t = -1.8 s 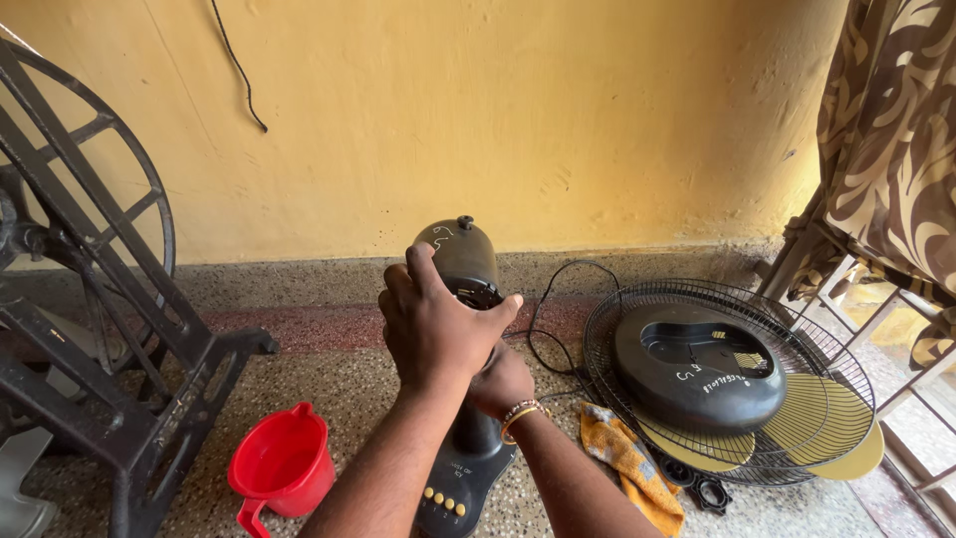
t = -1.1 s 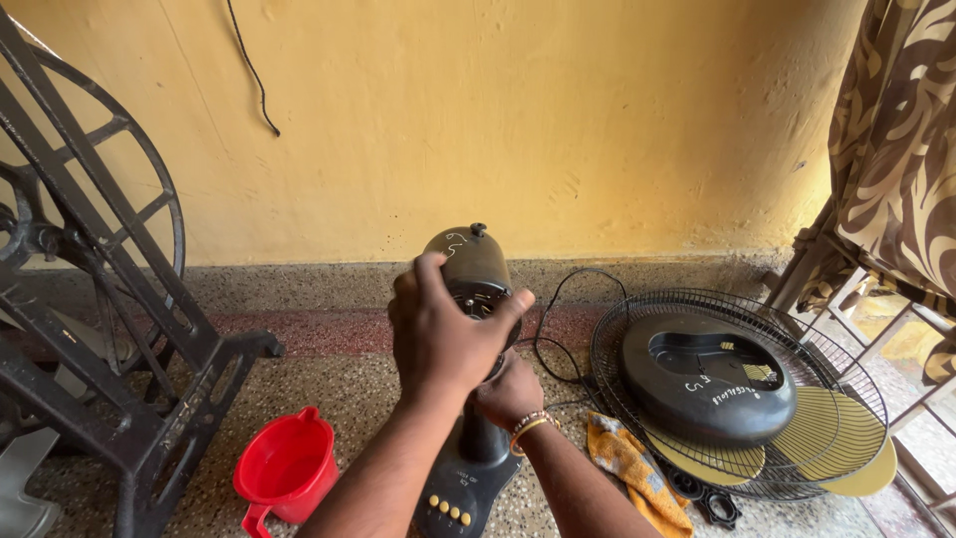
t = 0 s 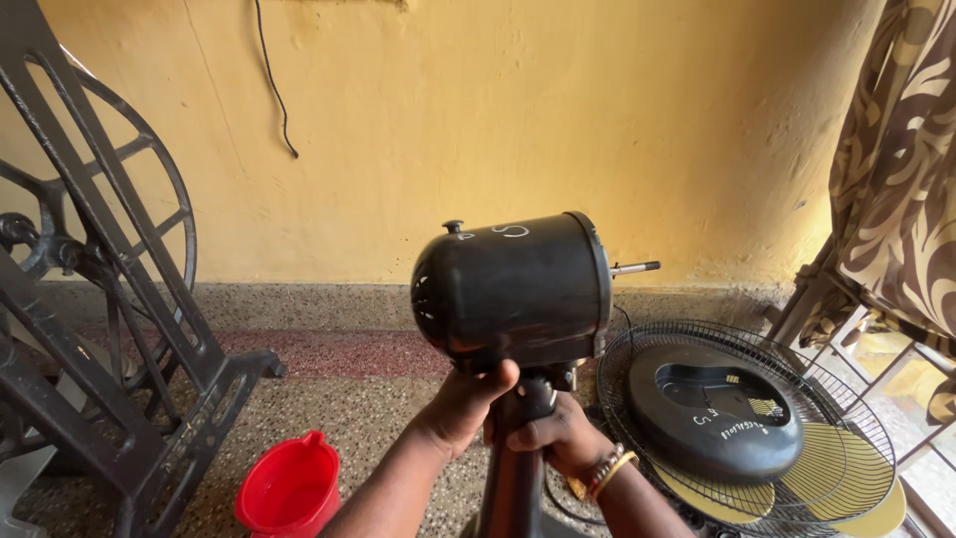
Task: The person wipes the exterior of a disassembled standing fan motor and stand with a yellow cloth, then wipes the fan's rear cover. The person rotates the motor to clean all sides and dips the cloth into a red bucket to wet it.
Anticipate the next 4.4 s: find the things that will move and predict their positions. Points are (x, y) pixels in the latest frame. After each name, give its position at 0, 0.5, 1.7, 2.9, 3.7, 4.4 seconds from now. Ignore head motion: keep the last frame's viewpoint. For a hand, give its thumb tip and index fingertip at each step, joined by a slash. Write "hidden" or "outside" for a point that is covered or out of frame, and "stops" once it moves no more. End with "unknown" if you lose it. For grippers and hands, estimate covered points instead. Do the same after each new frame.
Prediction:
black fan motor and stand: (520, 366) (532, 365) (540, 375) stops
left hand: (509, 368)/(529, 332) (488, 337)/(539, 362) (510, 351)/(509, 321) (490, 341)/(509, 337) (503, 337)/(502, 319) (516, 341)/(497, 314)
right hand: (521, 443)/(500, 416) (535, 445)/(495, 421) (519, 447)/(515, 436) (507, 460)/(504, 433) (500, 445)/(505, 442) (502, 443)/(510, 438)

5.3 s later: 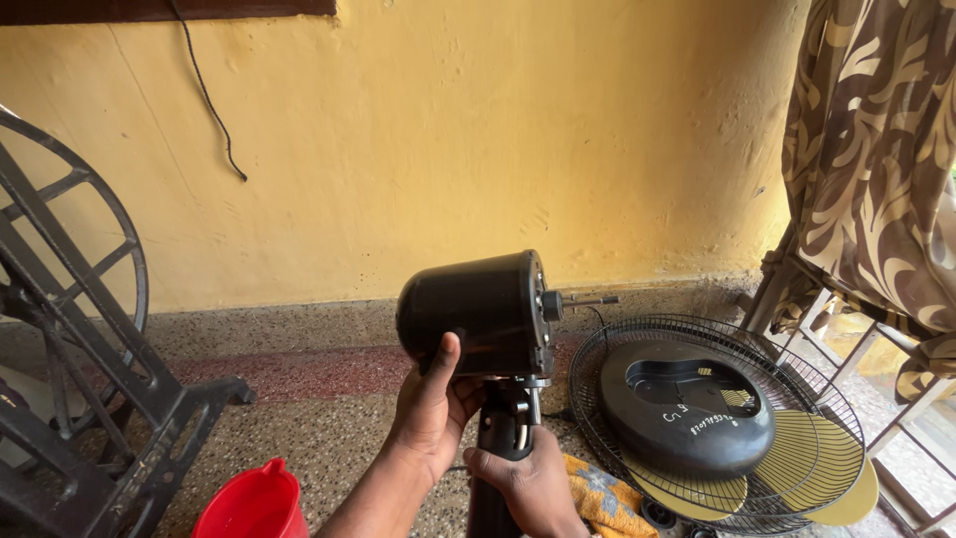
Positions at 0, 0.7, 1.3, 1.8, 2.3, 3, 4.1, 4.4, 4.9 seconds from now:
black fan motor and stand: (502, 381) (487, 397) (476, 395) (464, 375) (461, 370) (454, 372) stops
yellow patterned cloth: (605, 498) (605, 498) (605, 498) (605, 498) (605, 498) (561, 490) (518, 520) (540, 530) (523, 530)
left hand: (449, 340)/(476, 336) (415, 377)/(451, 356) (397, 321)/(459, 297) (379, 286)/(440, 280) (388, 287)/(423, 298) (384, 321)/(435, 314) (523, 505)/(526, 513) (522, 485)/(516, 486) (488, 442)/(501, 455)
right hand: (469, 456)/(481, 452) (461, 493)/(459, 459) (458, 437)/(473, 385) (452, 408)/(465, 372) (450, 412)/(468, 376) (582, 502)/(588, 495) (559, 470)/(539, 482) (575, 456)/(577, 463) (537, 480)/(517, 484)

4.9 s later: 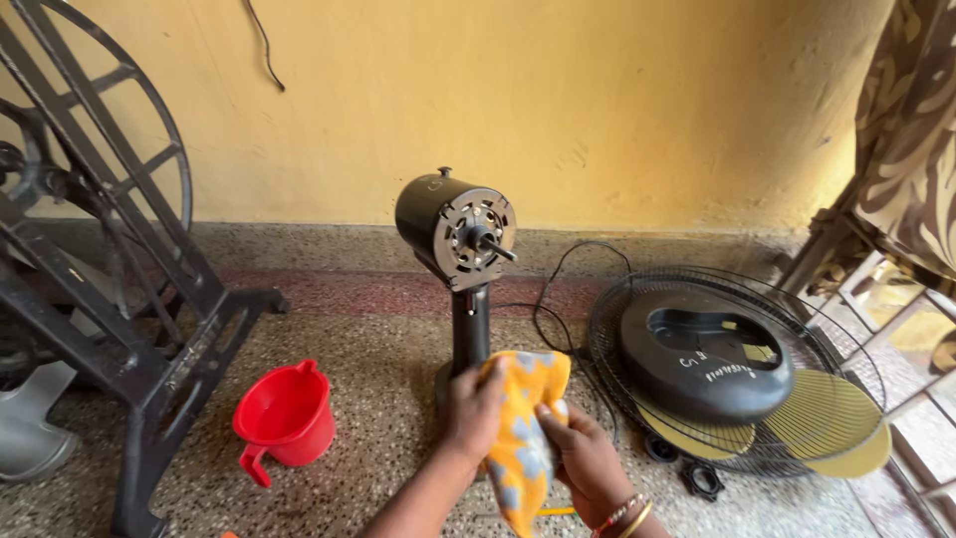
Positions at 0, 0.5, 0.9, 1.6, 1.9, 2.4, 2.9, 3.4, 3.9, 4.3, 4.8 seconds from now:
yellow patterned cloth: (524, 429) (382, 411) (285, 382) (306, 394) (313, 397) (319, 393) (320, 399) (312, 382) stops
left hand: (502, 366)/(513, 381) (388, 398)/(381, 394) (317, 373)/(310, 352) (323, 408)/(320, 397) (308, 415)/(319, 406) (320, 417)/(316, 381) (307, 418)/(306, 406) (326, 410)/(327, 383) (311, 406)/(310, 401) (323, 422)/(320, 411) (311, 401)/(311, 382)
right hand: (544, 404)/(525, 406) (519, 431)/(517, 429) (365, 415)/(359, 424) (502, 489)/(504, 478) (490, 481)/(491, 464) (524, 434)/(526, 422) (523, 437)/(526, 424) (521, 438)/(524, 424) (519, 446)/(522, 432) stops

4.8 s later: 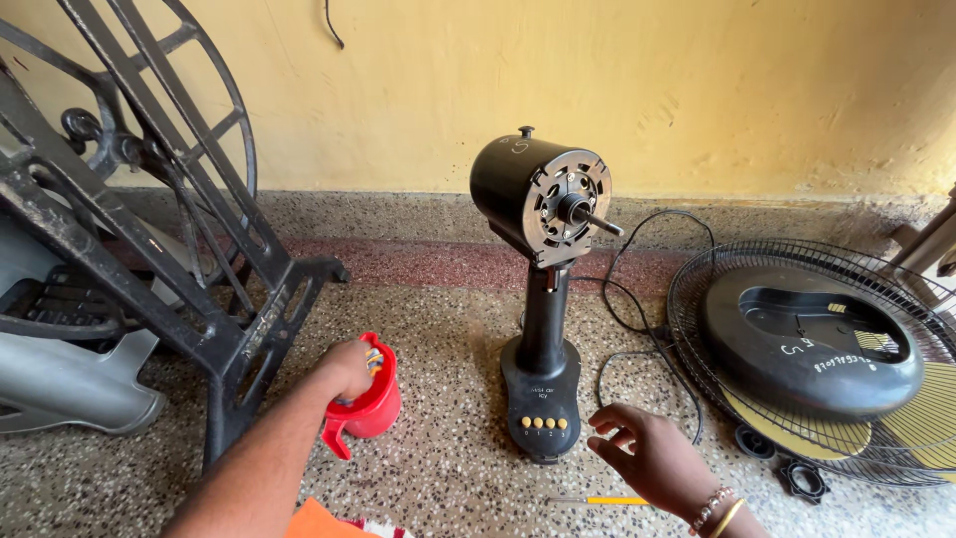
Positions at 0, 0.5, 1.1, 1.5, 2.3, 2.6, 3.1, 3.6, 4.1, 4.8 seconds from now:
yellow patterned cloth: (370, 362) (359, 342) (346, 338) (349, 335) (344, 320) (345, 330) (343, 339) (360, 358) (348, 349) (339, 337)
left hand: (366, 378)/(366, 359) (375, 340)/(359, 338) (359, 341)/(353, 341) (361, 337)/(362, 346) (364, 328)/(344, 300) (362, 328)/(353, 323) (356, 353)/(364, 329) (362, 357)/(365, 359) (355, 353)/(349, 345) (345, 335)/(341, 356)
right hand: (590, 442)/(592, 424) (588, 443)/(589, 421) (588, 441)/(588, 421) (590, 442)/(590, 424) (585, 440)/(585, 421) (583, 442)/(584, 422) (601, 413)/(609, 381) (619, 393)/(629, 362) (619, 391)/(632, 359) (619, 400)/(625, 372)

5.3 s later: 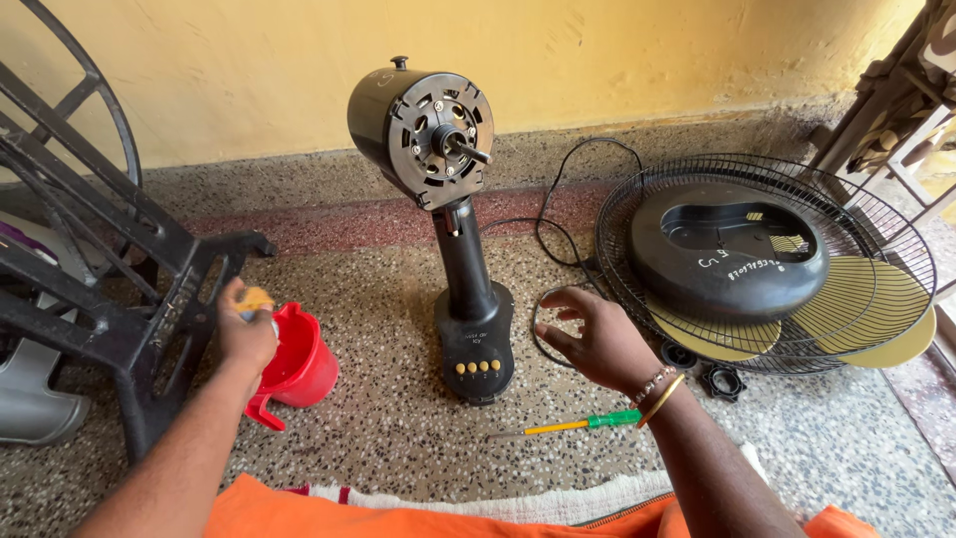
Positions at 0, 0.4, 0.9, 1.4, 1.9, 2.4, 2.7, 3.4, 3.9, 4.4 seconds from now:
yellow patterned cloth: (252, 302) (236, 309) hidden hidden hidden hidden (274, 289) (498, 325) (490, 361) (499, 343)
left hand: (268, 305)/(248, 287) (266, 310)/(247, 294) (250, 286)/(261, 311) (237, 290)/(254, 314) (242, 293)/(256, 321) (245, 289)/(261, 312) (276, 285)/(269, 267) (482, 335)/(475, 321) (502, 334)/(495, 311) (466, 247)/(439, 218)
right hand: (533, 333)/(540, 308) (534, 334)/(540, 310) (532, 336)/(539, 313) (532, 336)/(538, 315) (531, 337)/(535, 317) (528, 339)/(533, 318) (525, 343)/(533, 322) (541, 307)/(536, 311) (517, 341)/(521, 320) (561, 294)/(517, 295)

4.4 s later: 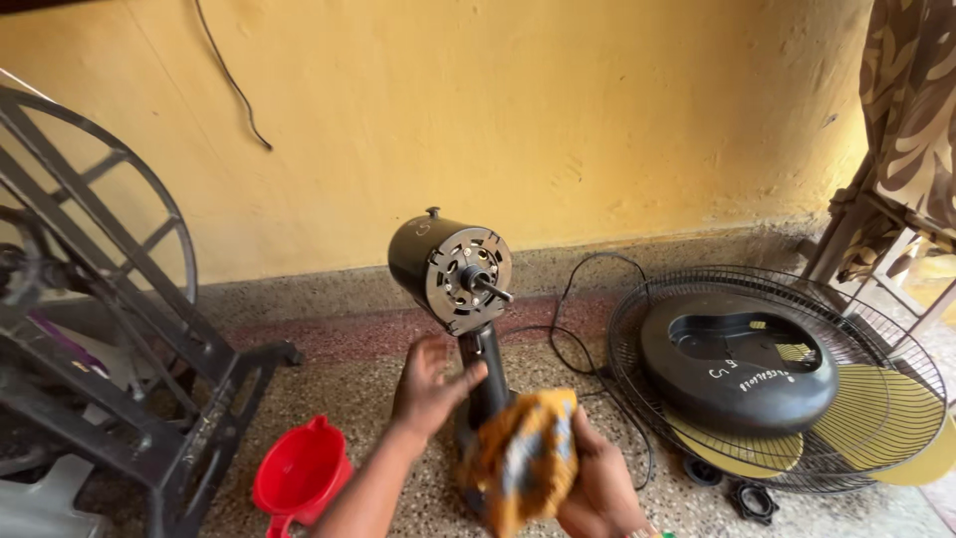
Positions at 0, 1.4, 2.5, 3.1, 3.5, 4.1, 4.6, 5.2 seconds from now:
yellow patterned cloth: (523, 456) (527, 412) (507, 455) (510, 448) (499, 462) (510, 462) (511, 472) (518, 467)
left hand: (489, 364)/(463, 332) (504, 327)/(499, 298) (509, 322)/(505, 294) stops
right hand: (580, 406)/(537, 406) (508, 425)/(523, 413) (501, 500)/(485, 456) (506, 490)/(498, 445) (481, 511)/(476, 466) (482, 504)/(482, 453) (517, 529)/(484, 479) (508, 535)/(498, 479)

